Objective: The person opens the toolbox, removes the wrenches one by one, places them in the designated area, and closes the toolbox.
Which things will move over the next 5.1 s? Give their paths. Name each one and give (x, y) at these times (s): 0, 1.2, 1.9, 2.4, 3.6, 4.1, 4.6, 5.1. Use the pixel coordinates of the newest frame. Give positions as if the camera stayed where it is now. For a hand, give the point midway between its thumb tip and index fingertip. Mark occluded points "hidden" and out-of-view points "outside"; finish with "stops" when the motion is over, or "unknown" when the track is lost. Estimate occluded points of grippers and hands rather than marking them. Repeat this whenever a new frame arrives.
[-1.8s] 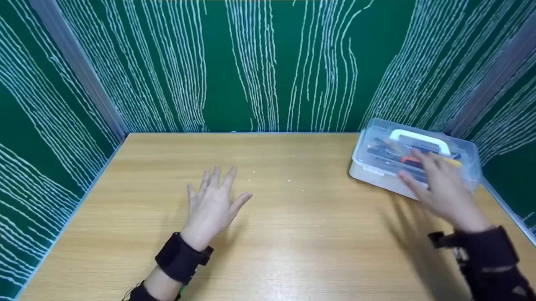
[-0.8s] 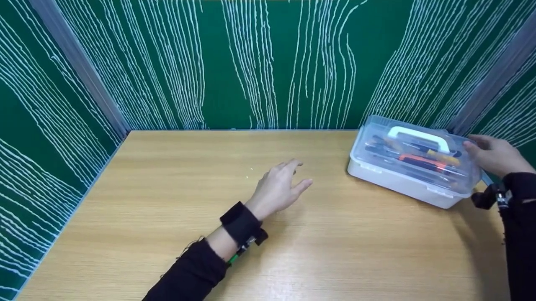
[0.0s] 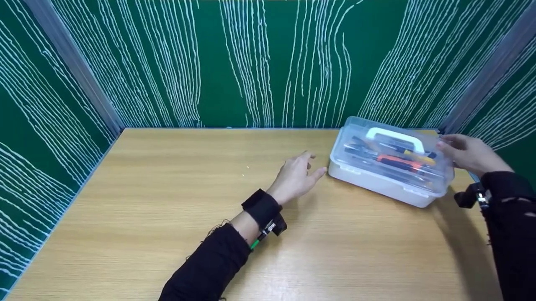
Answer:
white plastic toolbox with clear lid: (391, 161) (344, 166) (324, 171) (317, 174) (294, 192) (291, 192) (291, 199) (292, 200)
left hand: (332, 160) (309, 153) (291, 148) (281, 144) (275, 141) (276, 142) (277, 146) (273, 145)
right hand: (452, 137) (402, 146) (383, 157) (374, 169) (342, 215) (335, 222) (336, 233) (341, 227)

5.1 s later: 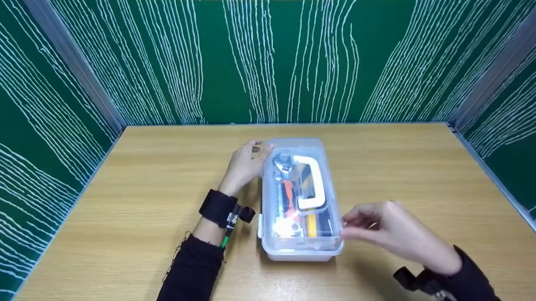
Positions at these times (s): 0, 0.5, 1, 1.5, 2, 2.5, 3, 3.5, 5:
left hand: (279, 141) (315, 184) (337, 229) (334, 228) (334, 228) (334, 229) (335, 229) (335, 228) (341, 225)
right hand: (352, 226) (350, 189) (339, 187) (338, 188) (340, 189) (343, 187) (346, 183) (350, 181) (342, 188)

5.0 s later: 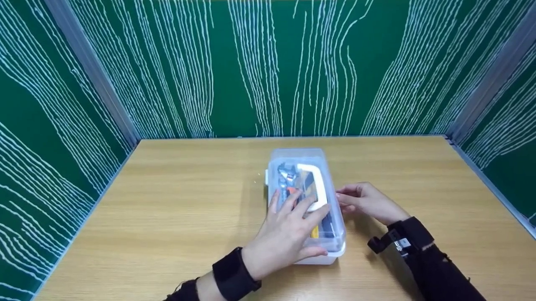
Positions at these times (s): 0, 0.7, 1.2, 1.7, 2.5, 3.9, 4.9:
left hand: (342, 228) (352, 240) (352, 239) (351, 236) (346, 232) (328, 225) (303, 215)

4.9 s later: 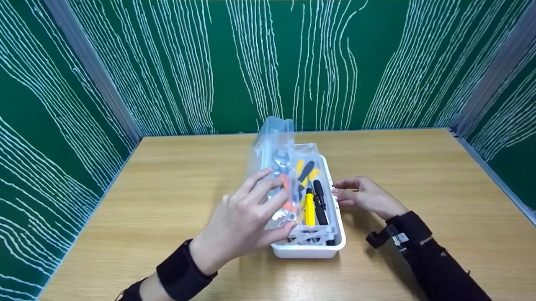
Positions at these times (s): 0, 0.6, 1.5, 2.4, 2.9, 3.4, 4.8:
white plastic toolbox with clear lid: (300, 196) (295, 196) (283, 195) (280, 196) (291, 188) stops
left hand: (301, 209) (277, 207) (235, 201) (219, 209) (234, 198) (237, 205) (236, 214)
right hand: (342, 187) (342, 188) (341, 187) (342, 186) (354, 177) stops

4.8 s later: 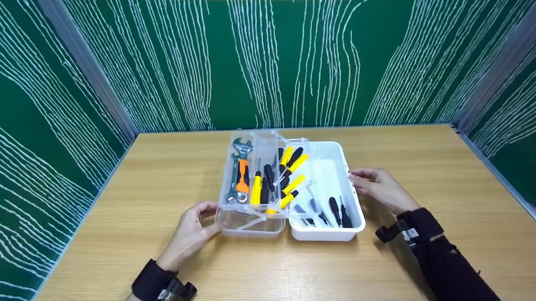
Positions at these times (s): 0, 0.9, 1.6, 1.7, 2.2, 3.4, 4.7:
left hand: (236, 213) (236, 218) (224, 198) (223, 193) (229, 171) (257, 152) (258, 148)
right hand: (358, 174) (359, 174) (361, 170) (362, 169) (365, 161) (352, 169) (343, 177)

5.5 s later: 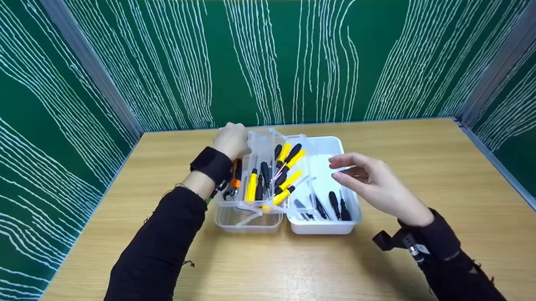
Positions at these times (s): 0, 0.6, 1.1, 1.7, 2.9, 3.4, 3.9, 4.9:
adjustable wrench with orange and black handle: (238, 165) (233, 162) (234, 156) (236, 148) (245, 135) (256, 138) (274, 143) (314, 162)
left hand: (256, 145) (249, 143) (251, 138) (252, 129) (252, 117) (262, 116) (281, 123) (323, 141)
right hand: (342, 169) (343, 169) (345, 168) (347, 166) (347, 165) (343, 168) (342, 170) (329, 180)

